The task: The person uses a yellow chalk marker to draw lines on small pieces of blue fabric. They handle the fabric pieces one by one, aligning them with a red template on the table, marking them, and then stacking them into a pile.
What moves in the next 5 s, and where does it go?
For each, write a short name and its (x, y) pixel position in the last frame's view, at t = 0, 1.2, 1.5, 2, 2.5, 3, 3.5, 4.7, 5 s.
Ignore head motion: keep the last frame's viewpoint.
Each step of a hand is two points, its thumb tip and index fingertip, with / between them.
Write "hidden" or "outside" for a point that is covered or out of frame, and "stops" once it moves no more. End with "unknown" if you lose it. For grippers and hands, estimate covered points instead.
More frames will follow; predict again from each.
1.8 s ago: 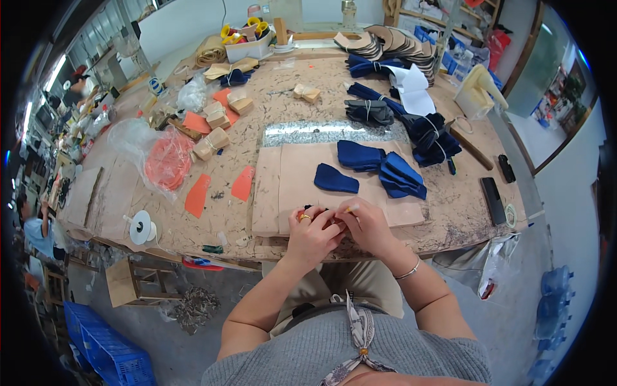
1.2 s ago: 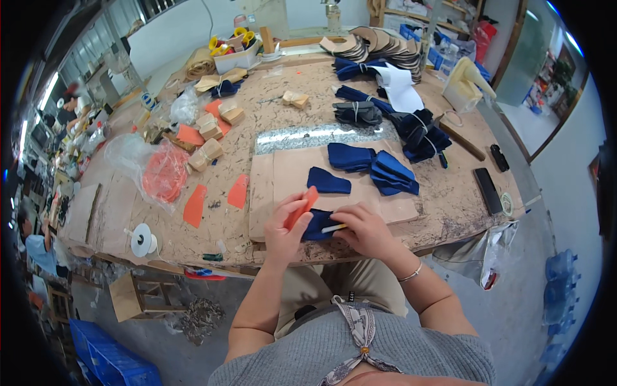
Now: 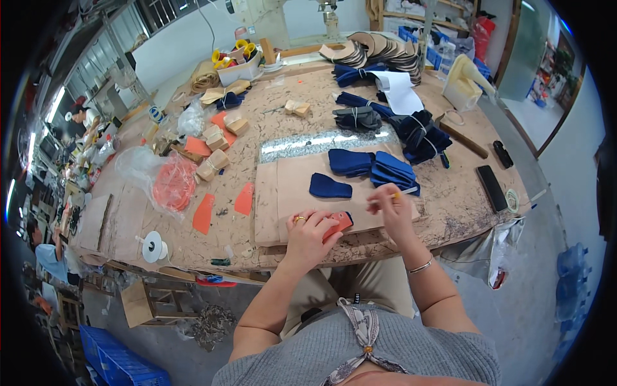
red template: (335, 224) (333, 224) (333, 224) (304, 213) (292, 212) (339, 222) (337, 227) (337, 226) (290, 205)
yellow chalk marker: (397, 195) (340, 208) (339, 205) (350, 245) (347, 241) (405, 202) (374, 201) (366, 204) (349, 226)
blue fabric piece: (343, 221) hidden hidden (323, 225) (319, 222) (389, 165) (394, 166) hidden hidden
blue fabric piece: hidden hidden hidden hidden hidden (348, 226) (348, 226) (348, 226) (324, 226)
left hand: (337, 235)/(335, 224) (338, 236)/(335, 226) (338, 235)/(335, 224) (310, 220)/(302, 206) (301, 219)/(293, 206) (340, 235)/(337, 221) (336, 240)/(334, 227) (337, 237)/(337, 225) (300, 208)/(292, 195)
right hand: (375, 194)/(374, 200) (334, 214)/(335, 213) (336, 209)/(337, 207) (333, 236)/(333, 230) (340, 225)/(333, 219) (394, 181)/(394, 174) (359, 209)/(361, 205) (353, 208)/(353, 205) (347, 230)/(343, 220)

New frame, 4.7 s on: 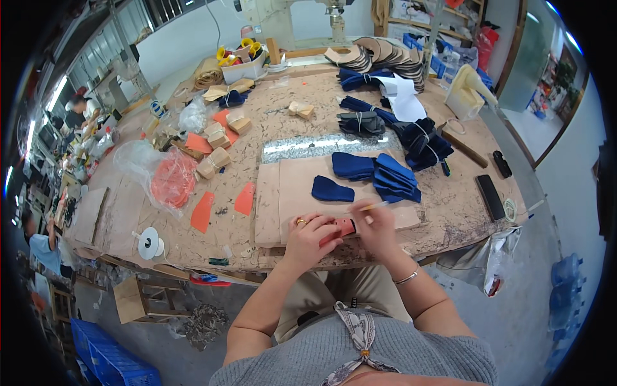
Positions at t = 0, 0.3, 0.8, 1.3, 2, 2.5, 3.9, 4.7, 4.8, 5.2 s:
red template: (337, 229) (291, 206) (299, 214) (338, 228) (346, 225) (344, 228) (352, 224) (302, 205) (308, 204) (309, 205)
yellow chalk marker: (367, 208) (350, 229) (346, 224) (410, 163) (380, 200) (357, 210) (368, 200) (392, 173) (379, 192) (336, 151)
blue fabric piece: (348, 228) (324, 229) (328, 227) (393, 151) (395, 168) hidden hidden hidden hidden hidden
blue fabric piece: hidden hidden hidden (353, 219) hidden hidden hidden (385, 162) (385, 162) (395, 168)
left hand: (337, 240)/(337, 228) (301, 210)/(294, 196) (307, 220)/(300, 207) (341, 238)/(337, 223) (348, 236)/(344, 224) (350, 235)/(347, 224) (353, 235)/(350, 226) (309, 213)/(301, 202) (311, 214)/(304, 203) (302, 194)/(297, 187)
right hand: (354, 211)/(354, 209) (347, 233)/(344, 223) (344, 231)/(344, 225) (402, 163)/(406, 159) (363, 207)/(365, 204) (353, 215)/(353, 213) (359, 210)/(357, 208) (392, 172)/(393, 160) (373, 186)/(377, 175) (329, 152)/(328, 149)

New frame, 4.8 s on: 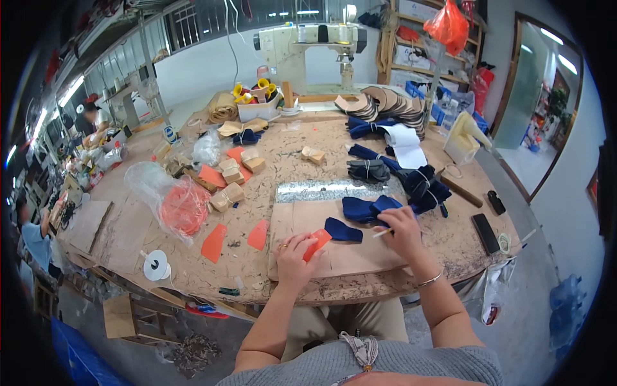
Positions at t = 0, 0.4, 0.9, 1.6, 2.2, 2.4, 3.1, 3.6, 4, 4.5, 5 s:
yellow chalk marker: (384, 233) (345, 195) (348, 202) (340, 214) (343, 215) (342, 215) (339, 215) (337, 217) stops
left hand: (320, 252)/(314, 241) (314, 233)/(310, 226) (261, 369)/(187, 340) (231, 269)/(179, 307) (259, 252)/(239, 260) (268, 258)/(274, 286) (234, 260)/(180, 258) (220, 343)/(148, 323) (222, 378)/(152, 337) outside/(168, 366) (206, 377)/(141, 335)
right hand: (378, 227)/(382, 217) (338, 195)/(337, 193) (342, 196)/(341, 193) (331, 206)/(332, 205) (332, 208)/(334, 206) (332, 208)/(334, 206) (333, 209)/(335, 208) (330, 210)/(332, 209) stops

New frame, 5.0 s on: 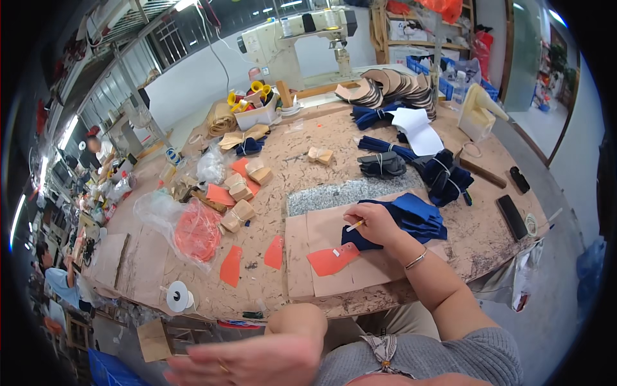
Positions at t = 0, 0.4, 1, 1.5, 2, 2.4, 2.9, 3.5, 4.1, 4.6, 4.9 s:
red template: (333, 259) (333, 259) (333, 259) (342, 253) (311, 247) (362, 262) (361, 268) stops
yellow chalk marker: (356, 225) (358, 226) (372, 214) (373, 233) (371, 283) (396, 281) (431, 250) (391, 245) (383, 253) (371, 253) (369, 257)
blue fabric piece: (360, 237) (360, 237) (360, 237) (362, 241) (360, 275) (379, 284) stops
left hand: outside/(170, 379) outside outside (343, 263)/(335, 244) (315, 262)/(319, 243) (366, 275)/(369, 257) (363, 281)/(365, 267) (362, 283)/(365, 270) stops
right hand: (348, 219)/(350, 217) (350, 219)/(352, 217) (358, 207)/(359, 204) (371, 244)/(373, 231) (372, 271)/(374, 266) (392, 273)/(395, 269) (412, 250)/(409, 250) (378, 258)/(381, 253) (376, 262)/(377, 258) (367, 261)/(369, 258) (365, 265)/(367, 262)

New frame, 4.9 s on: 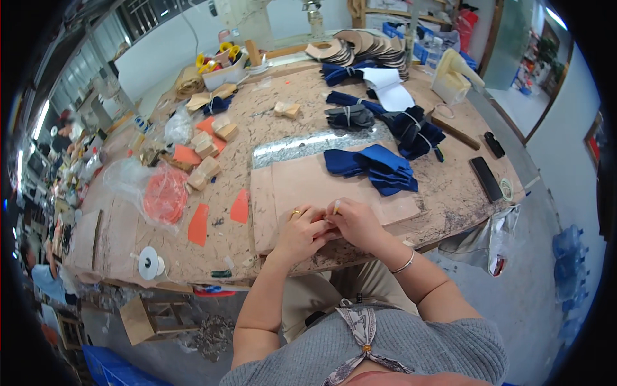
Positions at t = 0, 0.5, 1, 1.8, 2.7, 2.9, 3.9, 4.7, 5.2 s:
red template: (326, 224) (307, 216) (280, 205) (281, 203) (267, 204) (267, 204) (331, 222) stops
yellow chalk marker: (335, 207) (352, 190) (319, 216) (339, 139) (322, 179) (340, 166) (363, 241) (349, 198) (347, 196)
blue fabric piece: (344, 227) (344, 227) (322, 220) hidden hidden hidden hidden hidden hidden
blue fabric piece: (342, 162) (342, 162) (342, 162) (323, 151) (310, 186) (317, 167) (347, 223) (347, 229) (347, 229)
left hand: (328, 237)/(330, 226) (310, 225)/(309, 211) (282, 211)/(278, 199) (289, 209)/(282, 197) (275, 206)/(265, 197) (274, 206)/(264, 197) (332, 235)/(335, 221) stops
right hand: (331, 216)/(333, 213) (343, 202)/(343, 195) (324, 223)/(326, 210) (331, 162)/(331, 159) (319, 194)/(314, 173) (324, 180)/(323, 158) (361, 230)/(363, 223) (344, 206)/(348, 202) (341, 206)/(344, 201)

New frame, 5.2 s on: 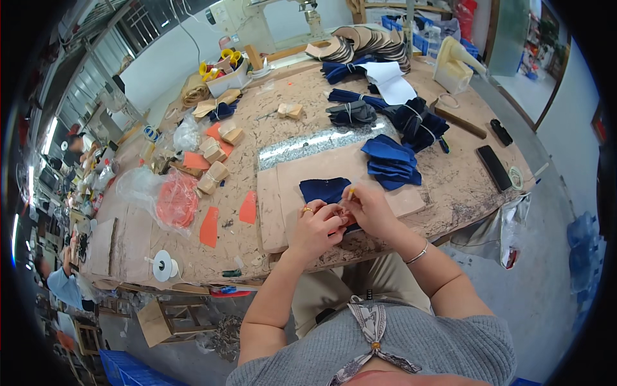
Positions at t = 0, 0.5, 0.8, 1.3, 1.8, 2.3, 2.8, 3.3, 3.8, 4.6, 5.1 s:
red template: (339, 216) (325, 220) (316, 223) (299, 228) (316, 241) (316, 219) (332, 204) (339, 212) (342, 211) (339, 214) (335, 213)
yellow chalk marker: (351, 193) (356, 197) (359, 199) (347, 218) (339, 204) (401, 138) (365, 221) (356, 227) (369, 176) (344, 186) (343, 188)
blue fabric piece: (351, 226) (351, 226) (351, 226) (330, 217) (326, 206) (387, 152) stops
blue fabric piece: hidden hidden hidden hidden hidden (342, 224) (349, 212) (350, 217) stops
left hand: (340, 231)/(341, 223) (341, 231)/(342, 225) (350, 228)/(349, 220) (309, 235)/(298, 225) (325, 249)/(317, 240) (320, 232)/(315, 216) (339, 218)/(336, 202) (339, 223)/(341, 208) stops
right hand: (346, 203)/(347, 198) (343, 208)/(343, 206) (354, 201)/(354, 197) (343, 228)/(343, 216) (338, 220)/(333, 199) (392, 150)/(398, 140) (368, 222)/(368, 212) (368, 222)/(365, 216) (353, 184)/(357, 183) (342, 196)/(344, 193) (341, 198)/(342, 195)

